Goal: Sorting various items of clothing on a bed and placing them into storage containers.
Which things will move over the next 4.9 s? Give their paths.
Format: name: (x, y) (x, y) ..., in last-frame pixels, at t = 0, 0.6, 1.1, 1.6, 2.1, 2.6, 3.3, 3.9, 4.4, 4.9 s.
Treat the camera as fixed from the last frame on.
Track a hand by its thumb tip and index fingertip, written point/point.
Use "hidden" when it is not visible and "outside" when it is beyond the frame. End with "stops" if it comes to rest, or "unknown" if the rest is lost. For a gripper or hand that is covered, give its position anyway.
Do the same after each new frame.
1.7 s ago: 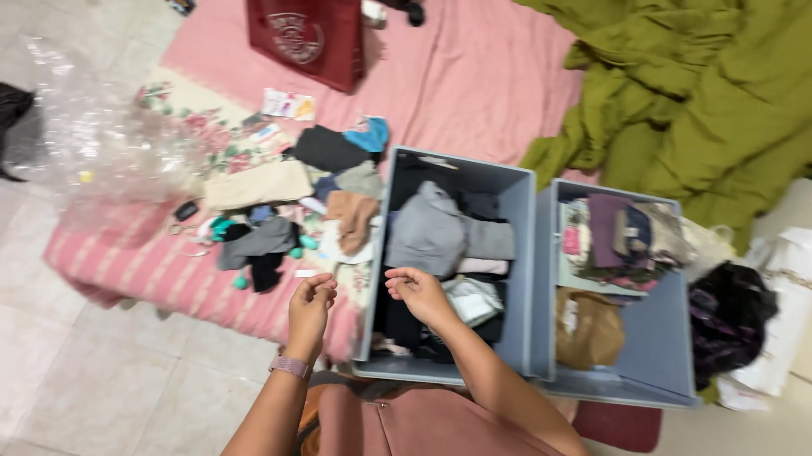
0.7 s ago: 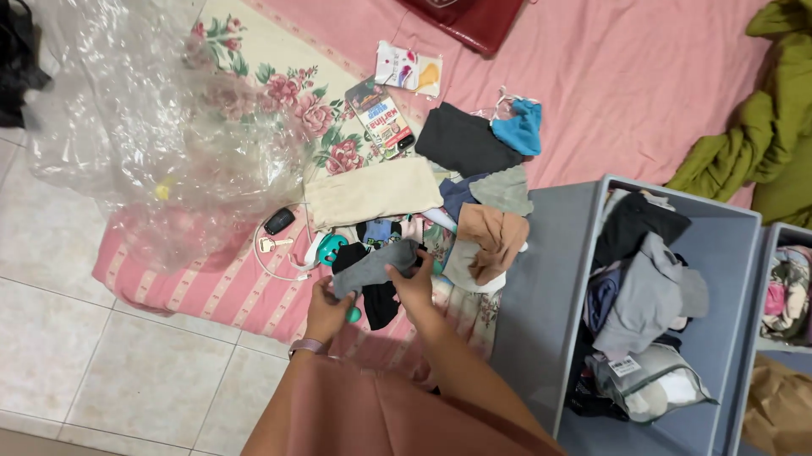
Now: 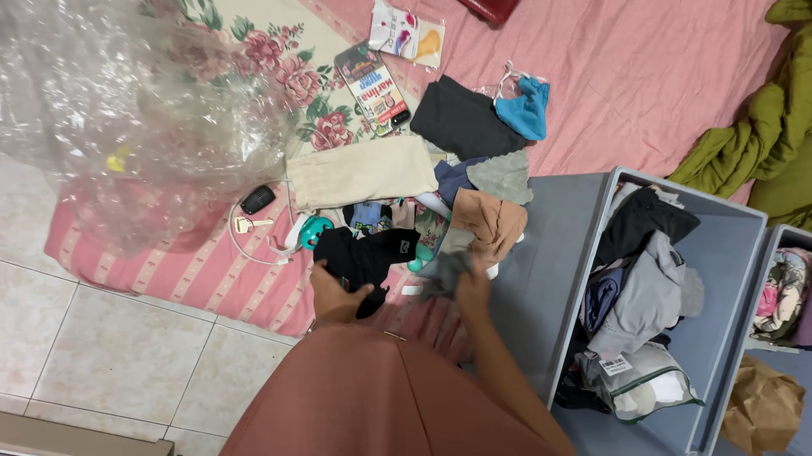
grey pair of socks: (444, 275) (438, 254) (416, 275) (445, 268) (445, 259) (445, 250) (443, 218) (426, 256) outside outside
black sock with blue-green pattern: (381, 228) (427, 218) (414, 214) (447, 222) (379, 223) (458, 232) (455, 173) (398, 245) (477, 424) outside
plain black sock: (351, 261) (299, 237) (358, 254) (300, 239) stops
tan cloth: (490, 222) (490, 222) (490, 222) (502, 214) (371, 177) (344, 161) (304, 150) stops
cream cloth pouch: (362, 172) (362, 172) (362, 172) (369, 166) (334, 101) stops
grey-green cloth: (501, 176) (501, 176) (501, 176) (501, 176) (501, 176) (501, 176) (395, 179) (377, 201) (356, 226) (356, 226)
loose white sock: (463, 247) (463, 247) (463, 247) (422, 206) (355, 139) (352, 200) (320, 204) stops
left hand: (368, 283)/(327, 261) (271, 241)/(258, 233) (321, 259)/(337, 255) (371, 222)/(380, 199) (369, 187)/(360, 169) (323, 177)/(311, 159) (378, 180)/(369, 168) (364, 233)/(345, 198) (484, 450)/(463, 336) outside/(483, 379)
right hand: (462, 271)/(461, 252) (466, 242)/(479, 232) (409, 256)/(422, 210) (471, 244)/(493, 225) (376, 243)/(387, 221) (482, 229)/(486, 212) (476, 179)/(493, 172) (406, 266)/(417, 254) (479, 429)/(483, 389) (676, 424)/(616, 410)

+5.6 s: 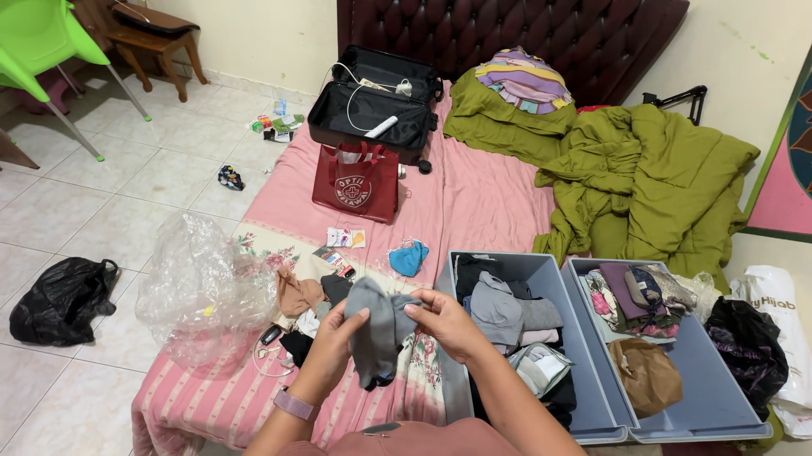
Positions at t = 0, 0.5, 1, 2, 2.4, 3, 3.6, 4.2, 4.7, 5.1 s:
grey pair of socks: (376, 327) (361, 340) (359, 315) (371, 328) (387, 366) (384, 372) (421, 380) outside outside outside
black sock with blue-green pattern: (373, 333) (383, 362) stops
left hand: (362, 313)/(371, 300) (343, 322)/(354, 306) (342, 299)/(349, 294) (363, 311)/(338, 277) (375, 331)/(380, 322) (361, 366)/(369, 352) (411, 384)/(415, 356) outside outside outside
right hand: (408, 311)/(401, 303) (439, 276)/(428, 272) (428, 286)/(420, 285) (387, 332)/(385, 306) (416, 332)/(401, 338) (390, 365)/(384, 348) (465, 395)/(461, 383) outside outside outside

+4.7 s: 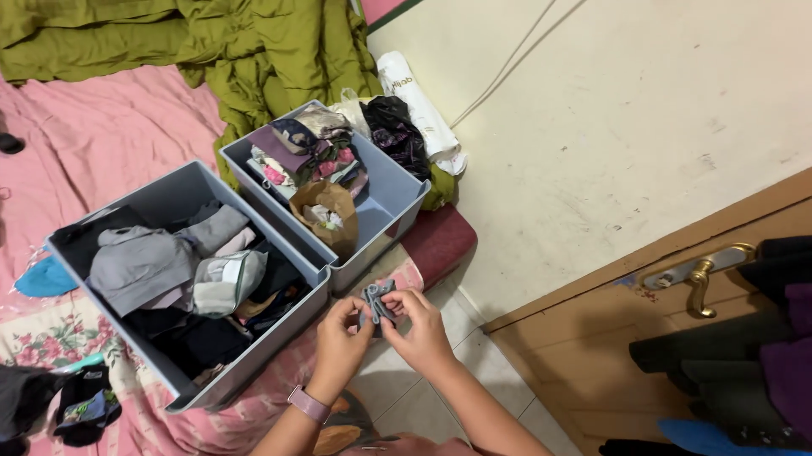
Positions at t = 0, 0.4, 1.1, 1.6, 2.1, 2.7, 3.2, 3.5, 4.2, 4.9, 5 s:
grey pair of socks: (377, 304) (390, 253) (362, 198) (322, 193) (322, 166) (326, 197) (342, 224) (327, 217) stops
left hand: (371, 319)/(362, 314) (401, 264)/(395, 254) (353, 201)/(359, 202) (301, 193)/(311, 181) (306, 164)/(317, 161) (311, 209)/(297, 197) (332, 235)/(324, 219) (319, 234)/(315, 230) (258, 358)/(249, 353) outside outside
right hand: (384, 320)/(387, 299) (407, 258)/(405, 251) (378, 190)/(375, 188) (336, 176)/(330, 169) (339, 162)/(320, 141) (342, 192)/(316, 179) (338, 207)/(331, 210) (343, 204)/(335, 206) (270, 297)/(265, 301) outside (115, 449)/(107, 455)

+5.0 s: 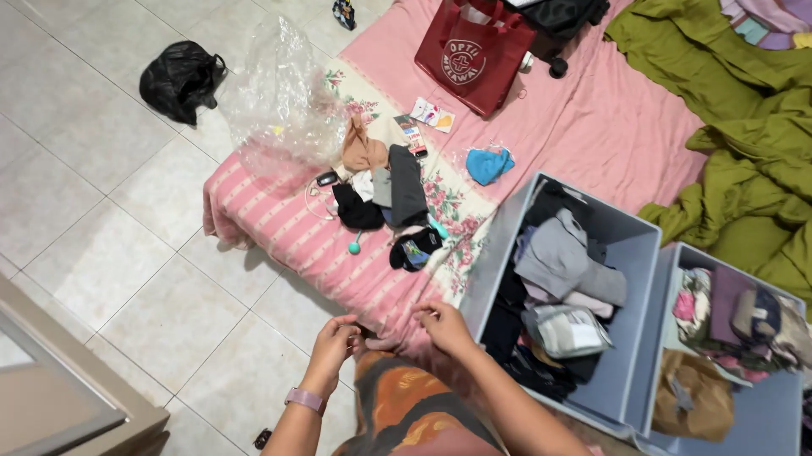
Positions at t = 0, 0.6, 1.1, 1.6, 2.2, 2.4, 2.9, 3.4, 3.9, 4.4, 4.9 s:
dark grey folded garment: (406, 185) (408, 178) (418, 179) (429, 192) (534, 274) (611, 306) (708, 336) (588, 296) (611, 291) (623, 269) (623, 269)
light grey folded garment: (601, 282) (601, 282) (601, 282) (601, 282) (601, 282) (601, 282) (593, 275) (602, 233) (629, 273) (608, 276) (608, 276)
left hand: (351, 328)/(355, 319) (326, 229)/(332, 227) (342, 204)/(350, 204) (432, 196)/(443, 189) (547, 244)/(547, 261) (593, 259)/(591, 264) (573, 303)/(592, 273) (582, 246)/(586, 236) (607, 290)/(628, 282) (576, 295)/(601, 280) (583, 299)/(604, 281)
right hand: (418, 315)/(411, 310) (392, 212)/(412, 192) (424, 203)/(423, 205) (427, 212)/(446, 212) (527, 282)/(542, 278) (603, 310)/(618, 313) (685, 330)/(701, 343) (579, 293)/(582, 302) (577, 315)/(579, 318) (595, 291)/(608, 275) (594, 293)/(610, 279)

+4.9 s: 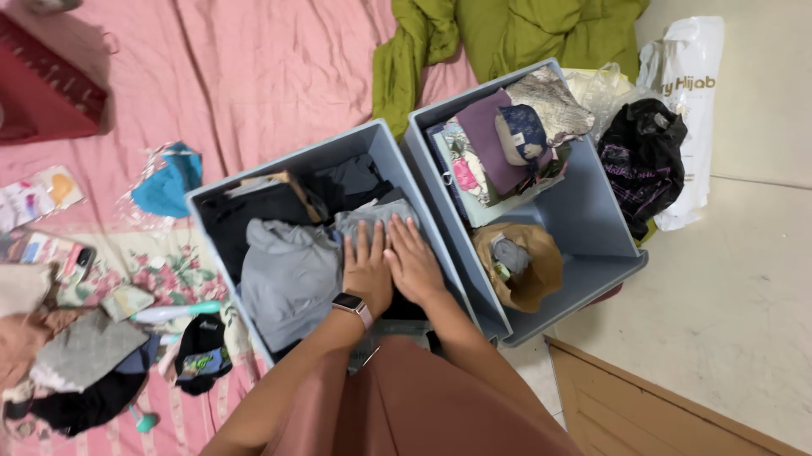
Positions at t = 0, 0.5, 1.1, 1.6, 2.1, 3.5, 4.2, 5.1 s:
black sock with blue-green pattern: (203, 356) (203, 356) (221, 350) (156, 369) (236, 362) (198, 389) (211, 317) (211, 317)
plain black sock: (82, 405) (82, 405) (109, 396) (3, 442) (14, 420) (145, 372) (88, 299) (88, 299)
tan cloth: (28, 339) (28, 339) (28, 339) (28, 339) (28, 339) (151, 332) (159, 288) (159, 288)
grey-green cloth: (89, 351) (89, 351) (89, 351) (89, 351) (182, 358) hidden (148, 347) (148, 347)
loose white sock: (56, 379) (56, 379) (56, 379) (56, 379) (56, 379) (93, 362) (113, 305) (113, 305)
clear zip pouch with grey trim: (396, 334) (396, 334) (396, 334) (396, 334) (396, 334) (396, 334) (396, 334) (380, 360)
left hand: (385, 267)/(386, 229) (197, 401)/(187, 386) (117, 411)/(67, 403) outside (4, 448)/outside (46, 424)/(42, 412) (158, 414)/(148, 389) (385, 385)/(346, 353)
right hand: (386, 255)/(390, 222) (274, 322)/(264, 308) (203, 389)/(202, 355) (132, 364)/(94, 343) (196, 357)/(195, 339) (75, 441)/(37, 403) (262, 431)/(257, 419) (417, 382)/(381, 349)

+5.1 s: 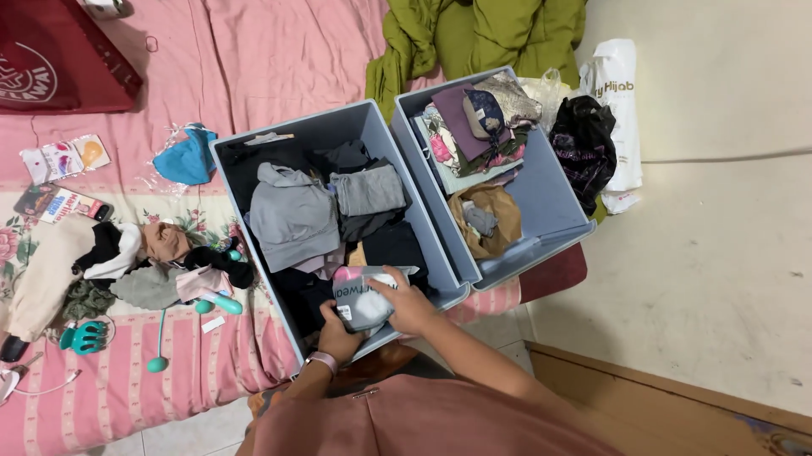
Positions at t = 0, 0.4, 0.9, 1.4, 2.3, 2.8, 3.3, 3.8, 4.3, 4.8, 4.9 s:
clear zip pouch with grey trim: (365, 298) (381, 291) (398, 287) (433, 243) (486, 217) (463, 238) (445, 231) (457, 226) (465, 231) (465, 204) (459, 196)
off-white rolled socks: hidden (374, 302) (397, 298) (539, 206) hidden hidden hidden hidden hidden hidden hidden
white rolled socks: hidden (397, 286) (421, 261) (445, 237) (508, 207) (480, 234) (483, 212) hidden hidden hidden hidden
white rolled socks: hidden hidden hidden hidden hidden hidden (438, 220) (442, 216) (466, 216) (483, 231) (471, 221)
left hand: (369, 331)/(334, 301) (358, 270)/(349, 270) (368, 274)/(371, 272) (402, 237)/(405, 235) (448, 221)/(444, 214) (440, 239)/(434, 237) (428, 242)/(408, 236) (432, 242)/(414, 229) (443, 232)/(440, 223) (428, 207)/(428, 201) (423, 208)/(424, 200)
right hand: (398, 315)/(367, 283) (409, 274)/(395, 263) (393, 316)/(409, 292) (531, 211)/(552, 202) (527, 200)/(521, 195) (489, 245)/(483, 219) (489, 223)/(483, 193) (504, 210)/(499, 209) (470, 228)/(463, 216) (484, 224)/(481, 206) (475, 240)/(474, 222)

